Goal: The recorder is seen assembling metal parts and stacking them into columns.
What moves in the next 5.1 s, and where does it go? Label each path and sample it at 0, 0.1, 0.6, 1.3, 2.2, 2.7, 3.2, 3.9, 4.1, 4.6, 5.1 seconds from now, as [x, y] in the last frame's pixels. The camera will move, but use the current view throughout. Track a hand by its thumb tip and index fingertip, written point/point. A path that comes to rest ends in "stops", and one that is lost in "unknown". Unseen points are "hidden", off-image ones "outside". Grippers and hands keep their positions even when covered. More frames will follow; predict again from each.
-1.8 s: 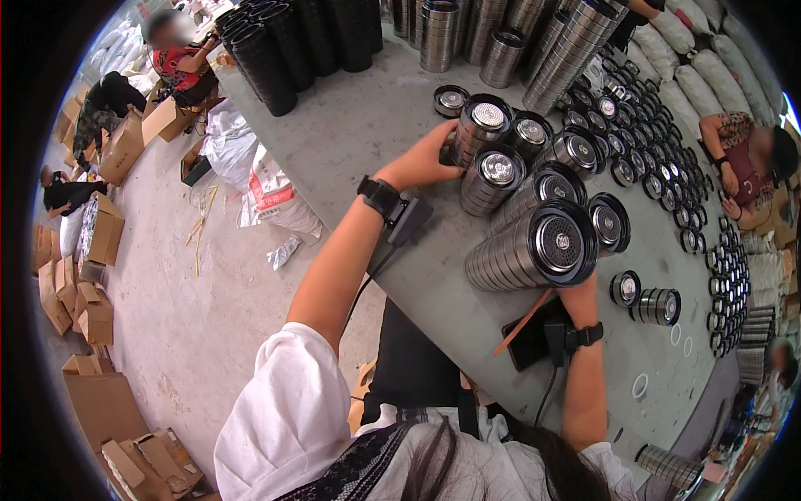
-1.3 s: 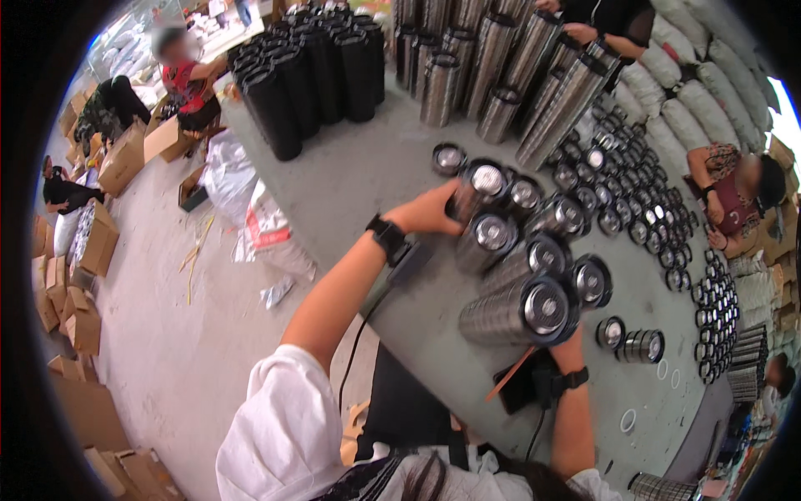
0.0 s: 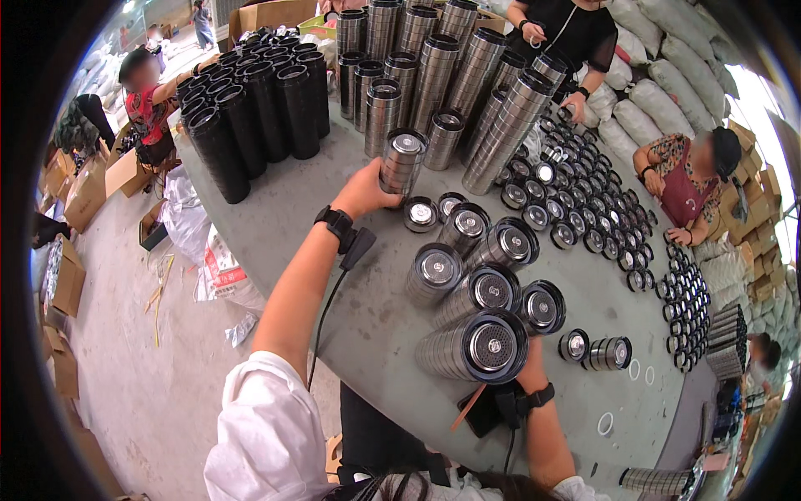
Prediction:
stack of steel lids: [402, 163] [400, 162] [407, 155] [443, 187] [457, 158] [474, 168] [446, 175] [335, 198] [318, 204] [315, 236] [315, 236]
stack of steel lids: [433, 274] [433, 274] [433, 274] [433, 274] [433, 274] [433, 274] [433, 274] [433, 274] [433, 274] [430, 264] [390, 254]
stack of steel lids: [539, 308] [539, 307] [541, 307] [538, 306] hidden hidden [548, 307] [544, 292] [539, 288] [531, 288] [521, 289]
black-rimmed strainer lid: [421, 214] [421, 214] [421, 214] hidden hidden hidden [423, 218] [329, 265] [315, 274] hidden hidden
thin wooden stick: [468, 406] [468, 407] [468, 408] [466, 407] hidden hidden [471, 410] [479, 388] [477, 382] [476, 378] [475, 375]
left hand: [400, 199]/[387, 172] [399, 199]/[386, 173] [408, 195]/[395, 170] [431, 225]/[420, 189] [460, 204]/[448, 175] [465, 213]/[462, 179] [443, 217]/[435, 182] [355, 230]/[342, 191] [343, 235]/[320, 198] [428, 298]/[414, 251] [397, 289]/[376, 257]

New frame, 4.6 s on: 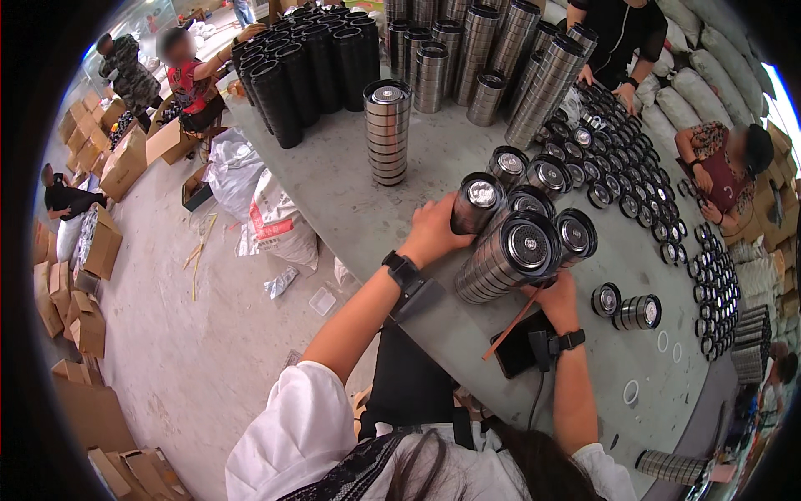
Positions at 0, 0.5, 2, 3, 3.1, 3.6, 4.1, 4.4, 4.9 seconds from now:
stack of steel lids: [476, 204] [439, 193] [405, 203] stops
stack of steel lids: [506, 168] [506, 168] [509, 176] [431, 117] [403, 120] [395, 129] stops
tall stack of steel lids: [508, 257] [508, 257] [508, 257] [508, 257] [508, 257] [508, 257] [471, 243] [476, 241] [403, 186]
stack of steel lids: [569, 239] [562, 242] [583, 238] [581, 241] [581, 236] [565, 242] [547, 243] [554, 255] [552, 250]
thin wooden stick: [511, 326] [510, 322] [516, 335] [518, 328] [518, 322] [510, 325] [498, 297] [503, 333] [515, 326]
left hand: [472, 239]/[461, 195] [443, 231]/[425, 199] [499, 213]/[488, 173] [453, 181]/[427, 142] [421, 169]/[391, 138] [401, 190]/[365, 165] [462, 286]/[455, 250] [474, 290]/[452, 263] [421, 241]/[389, 213]
right hand: [521, 289]/[539, 271] [520, 285]/[539, 266] [532, 289]/[545, 280] [524, 292]/[540, 275] [524, 288]/[541, 270] [522, 288]/[540, 267] [501, 282]/[527, 249] [513, 294]/[533, 268] [516, 290]/[536, 266]

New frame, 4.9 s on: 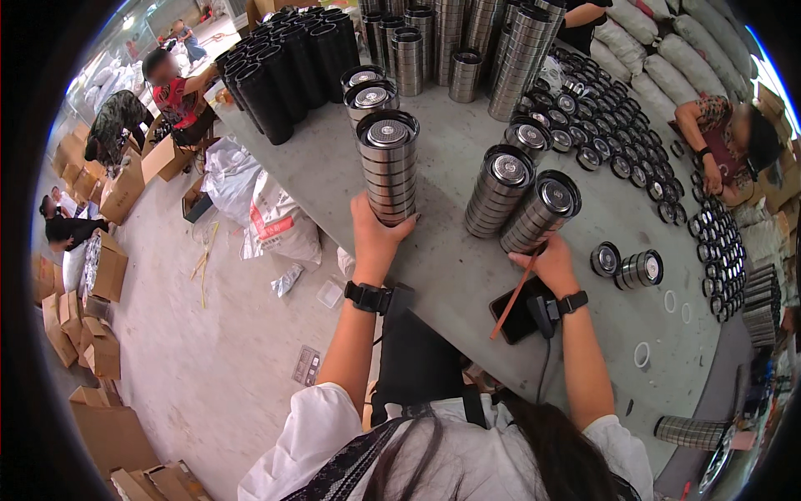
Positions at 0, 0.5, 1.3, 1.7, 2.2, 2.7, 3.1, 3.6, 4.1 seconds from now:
stack of steel lids: [526, 139] [526, 139] [526, 139] [526, 139] [500, 149] [466, 131] [438, 119] [422, 113] [417, 113]
stack of steel lids: [498, 190] [498, 190] [451, 197] stops
tall stack of steel lids: [388, 165] [389, 176] [389, 176] [389, 176] [391, 185] [399, 182] [408, 196] [407, 185] [410, 179]
stack of steel lids: [541, 212] [536, 218] [501, 199] stops
thin wooden stick: [516, 294] [518, 298] [479, 285] [500, 279] [509, 268] [534, 250] [551, 237] [571, 220] [590, 204]
left hand: [412, 218]/[379, 194] [487, 245]/[463, 201] [457, 240]/[424, 209] [444, 249]/[419, 221] [425, 247]/[363, 197] [426, 249]/[365, 199] [431, 257]/[372, 210] [431, 242]/[372, 194] [431, 236]/[375, 190]
right hand: [512, 258]/[530, 233] [511, 263]/[525, 239] [478, 247]/[496, 219] [502, 247]/[518, 217] [506, 202]/[504, 183] [480, 195]/[463, 163] [461, 186]/[437, 156] [453, 176]/[436, 149] [522, 193]/[510, 174]

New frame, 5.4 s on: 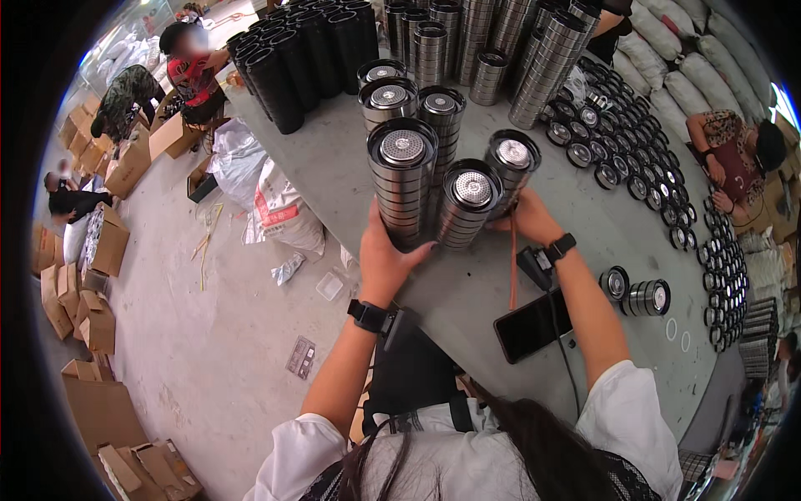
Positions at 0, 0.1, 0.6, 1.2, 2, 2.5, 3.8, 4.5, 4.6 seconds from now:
tall stack of steel lids: [402, 179] [399, 178] [421, 181] [426, 173] [403, 174] [358, 168] [391, 185] stops
stack of steel lids: [507, 172] [483, 154] [493, 152] [482, 164] stops
black-rimmed strainer lid: [613, 283] [613, 283] [613, 283] [613, 283] [613, 283] [613, 283] [613, 283] [576, 336] [549, 374]
thin wooden stick: [513, 257] [497, 255] [509, 244] [648, 320] [614, 348] [618, 379] [643, 371] [642, 376] [654, 377]
left hand: [432, 245]/[376, 195] [425, 246]/[370, 198] [437, 242]/[381, 191] [437, 236]/[384, 188] [424, 233]/[374, 191] [397, 231]/[351, 203] [495, 310]/[502, 273] [572, 361]/[595, 322] [545, 394]/[577, 358]
right hand: [495, 230]/[497, 197] [478, 215]/[476, 184] [502, 214]/[497, 184] [624, 251]/[610, 242] [613, 299]/[604, 291] [619, 305]/[597, 298] [638, 314]/[614, 321] [645, 329]/[625, 330] [653, 331]/[633, 335]

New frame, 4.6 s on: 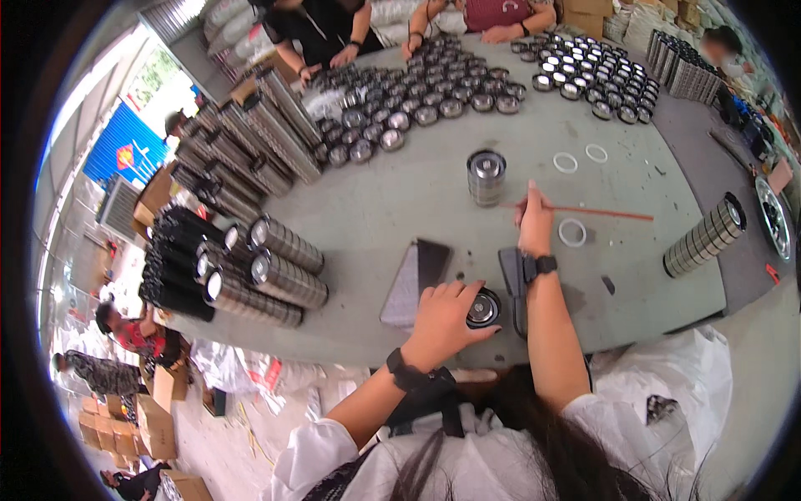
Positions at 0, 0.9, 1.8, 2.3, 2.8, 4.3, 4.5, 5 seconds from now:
black-rimmed strainer lid: [481, 308] [496, 310] [502, 306] [507, 308] [507, 312] [508, 302] [509, 298] [511, 296]
thin wooden stick: [584, 210] [577, 225] [566, 284] [573, 265] [577, 329] hidden hidden hidden
left hand: [487, 326]/[477, 277] outside [486, 338]/[482, 326] [490, 338]/[476, 327] [490, 341]/[480, 328] [499, 334]/[493, 320] stops
right hand: [534, 185]/[523, 207] [531, 213]/[529, 238] [497, 294]/[504, 321] [505, 285]/[517, 310] [530, 290]/[523, 316] [515, 290]/[525, 304] [518, 290]/[529, 307] [513, 299]/[528, 310]

